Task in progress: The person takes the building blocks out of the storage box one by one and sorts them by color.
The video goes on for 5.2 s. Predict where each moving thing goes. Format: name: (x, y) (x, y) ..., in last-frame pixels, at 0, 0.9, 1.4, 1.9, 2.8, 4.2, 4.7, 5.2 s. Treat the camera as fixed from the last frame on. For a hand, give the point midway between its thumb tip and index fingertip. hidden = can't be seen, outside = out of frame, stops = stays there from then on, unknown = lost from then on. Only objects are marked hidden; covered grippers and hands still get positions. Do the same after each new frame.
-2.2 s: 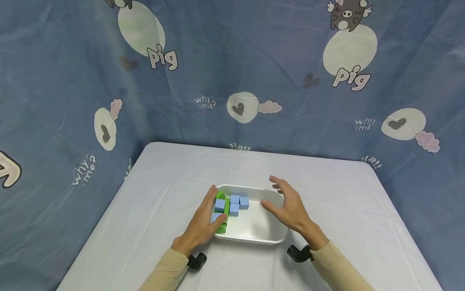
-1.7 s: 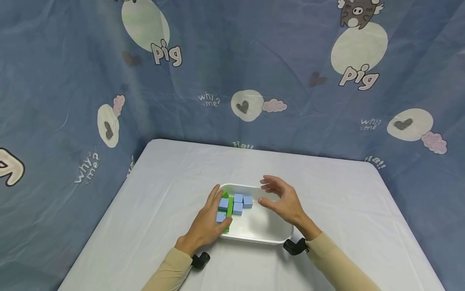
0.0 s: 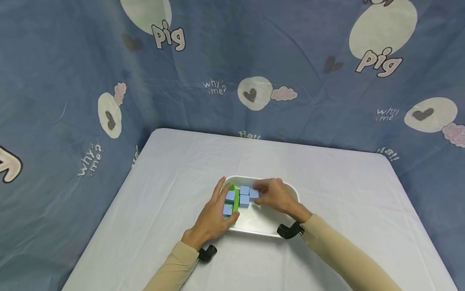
light blue cube block: (254, 195) (266, 192) (295, 177) (301, 186) stops
left hand: (228, 196) (219, 195) (215, 195) stops
right hand: (246, 194) (259, 193) (287, 177) (293, 185) (291, 185) (277, 167) (255, 173) (242, 179)

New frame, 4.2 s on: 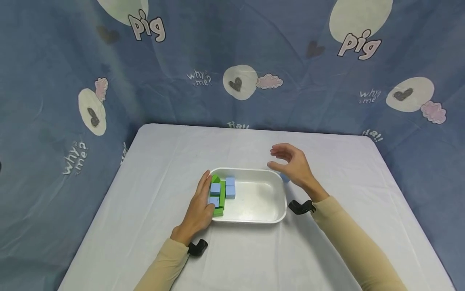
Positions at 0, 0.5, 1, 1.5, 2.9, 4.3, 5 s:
light blue cube block: (230, 192) (230, 192) (230, 192) (230, 192) (230, 198) (249, 180) (286, 168)
right hand: (264, 156) (242, 163) (230, 170) (226, 182) (224, 199) (244, 181) (278, 170)

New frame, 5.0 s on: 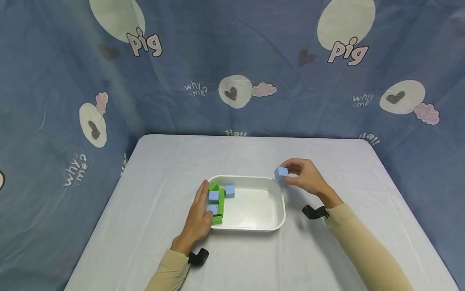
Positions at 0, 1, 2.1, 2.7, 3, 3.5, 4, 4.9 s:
light blue cube block: (281, 173) (296, 182) stops
right hand: (274, 174) (290, 181) (290, 167) (266, 159) (252, 158) (231, 168) (223, 183) (222, 193)

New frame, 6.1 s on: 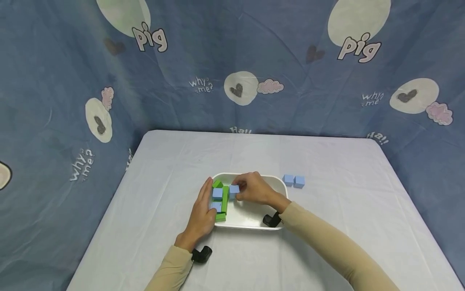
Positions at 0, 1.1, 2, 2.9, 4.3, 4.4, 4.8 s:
light blue cube block: (234, 192) (284, 168) (314, 175) (311, 183) stops
right hand: (228, 191) (276, 168) (307, 174) (304, 183) (256, 170) (251, 170) (234, 171)

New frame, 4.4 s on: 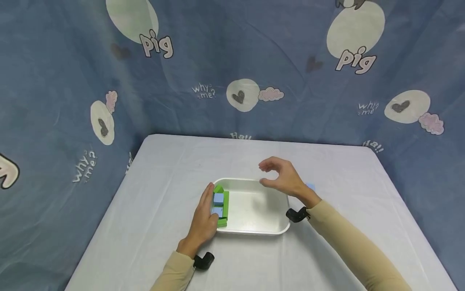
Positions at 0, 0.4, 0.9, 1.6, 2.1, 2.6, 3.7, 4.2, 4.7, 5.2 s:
light blue cube block: (219, 199) (219, 199) (219, 199) (219, 199) (218, 199) (219, 197) (257, 176) (291, 170) (318, 175) (325, 183)
right hand: (253, 174) (236, 175) (223, 181) (214, 194) (213, 200) (214, 197) (251, 177) (284, 171) (310, 175) (318, 183)

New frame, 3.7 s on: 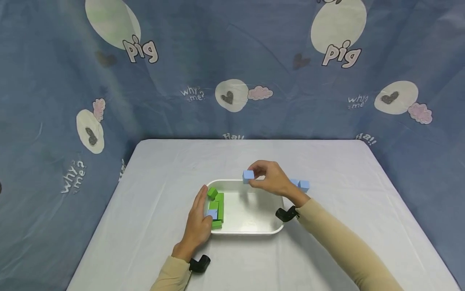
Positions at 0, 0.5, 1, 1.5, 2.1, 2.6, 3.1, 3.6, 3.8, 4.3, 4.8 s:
light blue cube block: (248, 176) (281, 168) (310, 172) (317, 179) (316, 187) stops
right hand: (242, 177) (275, 169) (302, 172) (310, 179) (309, 186) (310, 179) (294, 171) (261, 171) (250, 172) (221, 179) (209, 196)

